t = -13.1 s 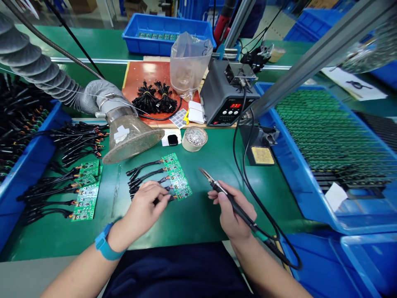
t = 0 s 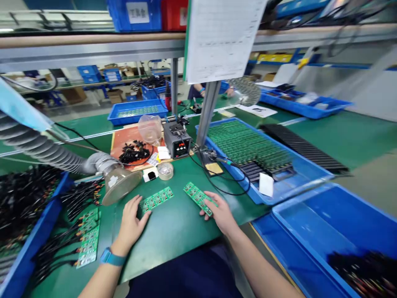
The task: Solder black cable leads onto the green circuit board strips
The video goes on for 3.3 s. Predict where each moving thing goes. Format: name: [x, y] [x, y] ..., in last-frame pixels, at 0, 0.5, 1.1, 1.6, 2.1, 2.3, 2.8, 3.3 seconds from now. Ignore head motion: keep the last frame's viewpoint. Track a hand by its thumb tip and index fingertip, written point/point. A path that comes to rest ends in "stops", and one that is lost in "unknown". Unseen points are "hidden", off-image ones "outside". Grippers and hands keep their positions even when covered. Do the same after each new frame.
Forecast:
green circuit board strip: [157, 199] [158, 197] [160, 211] [157, 213] [160, 215] [163, 213] stops
green circuit board strip: [199, 199] [186, 213] [190, 192] [189, 188] stops
black two-plug cable lead: hidden hidden hidden hidden [58, 217] [114, 257] [141, 256] [149, 244]
left hand: [149, 210]/[144, 197] [147, 212]/[148, 203] [165, 227]/[157, 210] [88, 212]/[91, 209] [69, 211]/[71, 208] [115, 227]/[114, 228] [156, 229]/[150, 232] [155, 229]/[153, 229]
right hand: [204, 199]/[204, 194] [199, 213]/[194, 205] [187, 205]/[185, 199] [157, 231]/[154, 223] [157, 225]/[156, 217] [150, 227]/[147, 222] [154, 226]/[155, 233] [156, 227]/[158, 232]

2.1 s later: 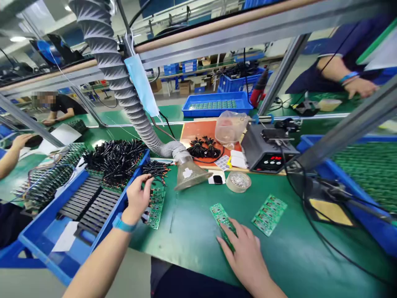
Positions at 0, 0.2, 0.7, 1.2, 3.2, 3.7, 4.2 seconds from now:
black and teal soldering iron: [357, 203] [357, 203] [357, 203] [357, 203] [380, 208] [376, 268] [255, 243]
black two-plug cable lead: [146, 181] [187, 242] [211, 260] [218, 253] [197, 210] stops
left hand: [154, 180]/[153, 178] [190, 216]/[186, 214] [233, 244]/[219, 239] [229, 242]/[222, 238] [211, 212]/[211, 210] stops
right hand: [221, 234]/[219, 224] [221, 236]/[218, 228] [228, 238]/[228, 247] [228, 239]/[229, 246] [386, 198]/[362, 196] [344, 246]/[352, 247] [233, 223]/[231, 220]

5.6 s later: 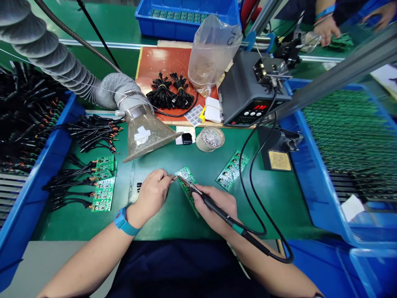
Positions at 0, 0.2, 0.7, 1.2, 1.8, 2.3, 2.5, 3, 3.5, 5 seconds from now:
black and teal soldering iron: [217, 210] [215, 208] [216, 210] [220, 207] [217, 203] [215, 206] [223, 204] [218, 203] [221, 202] [217, 218]
left hand: [173, 180]/[174, 179] [173, 181]/[173, 180] [173, 181]/[173, 180] [171, 180]/[175, 173] [172, 178]/[177, 174] [172, 178]/[177, 175] [172, 178]/[177, 175] [171, 182]/[173, 183] [175, 183]/[176, 185] [172, 184]/[173, 189]
right hand: [196, 192]/[193, 189] [194, 191]/[191, 187] [193, 191]/[191, 188] [197, 190]/[195, 187] [195, 188]/[192, 186] [195, 189]/[191, 186] [203, 189]/[200, 185] [200, 188]/[198, 180] [205, 189]/[202, 182] [199, 204]/[197, 200]

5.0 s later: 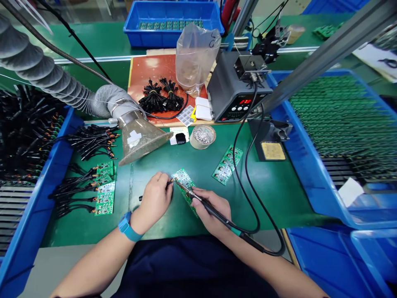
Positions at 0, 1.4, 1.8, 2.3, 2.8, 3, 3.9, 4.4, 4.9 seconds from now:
black and teal soldering iron: [213, 211] [210, 213] [218, 213] [214, 206] [217, 207] [221, 206] [212, 212] [212, 211] [206, 217]
black two-plug cable lead: hidden hidden hidden hidden hidden [49, 162] [176, 237] [179, 229] [182, 225]
left hand: [169, 183]/[170, 187] [168, 184]/[171, 185] [168, 184]/[170, 186] [160, 187]/[161, 182] [107, 154]/[107, 155] [56, 155]/[60, 149] [192, 209]/[182, 209] [193, 214]/[186, 208] [192, 212]/[180, 209]
right hand: [195, 199]/[193, 195] [191, 199]/[189, 192] [198, 198]/[197, 192] [200, 198]/[201, 179] [203, 193]/[204, 177] [208, 192]/[208, 175] [194, 206]/[187, 196] [196, 206]/[192, 193] [191, 208]/[184, 201]

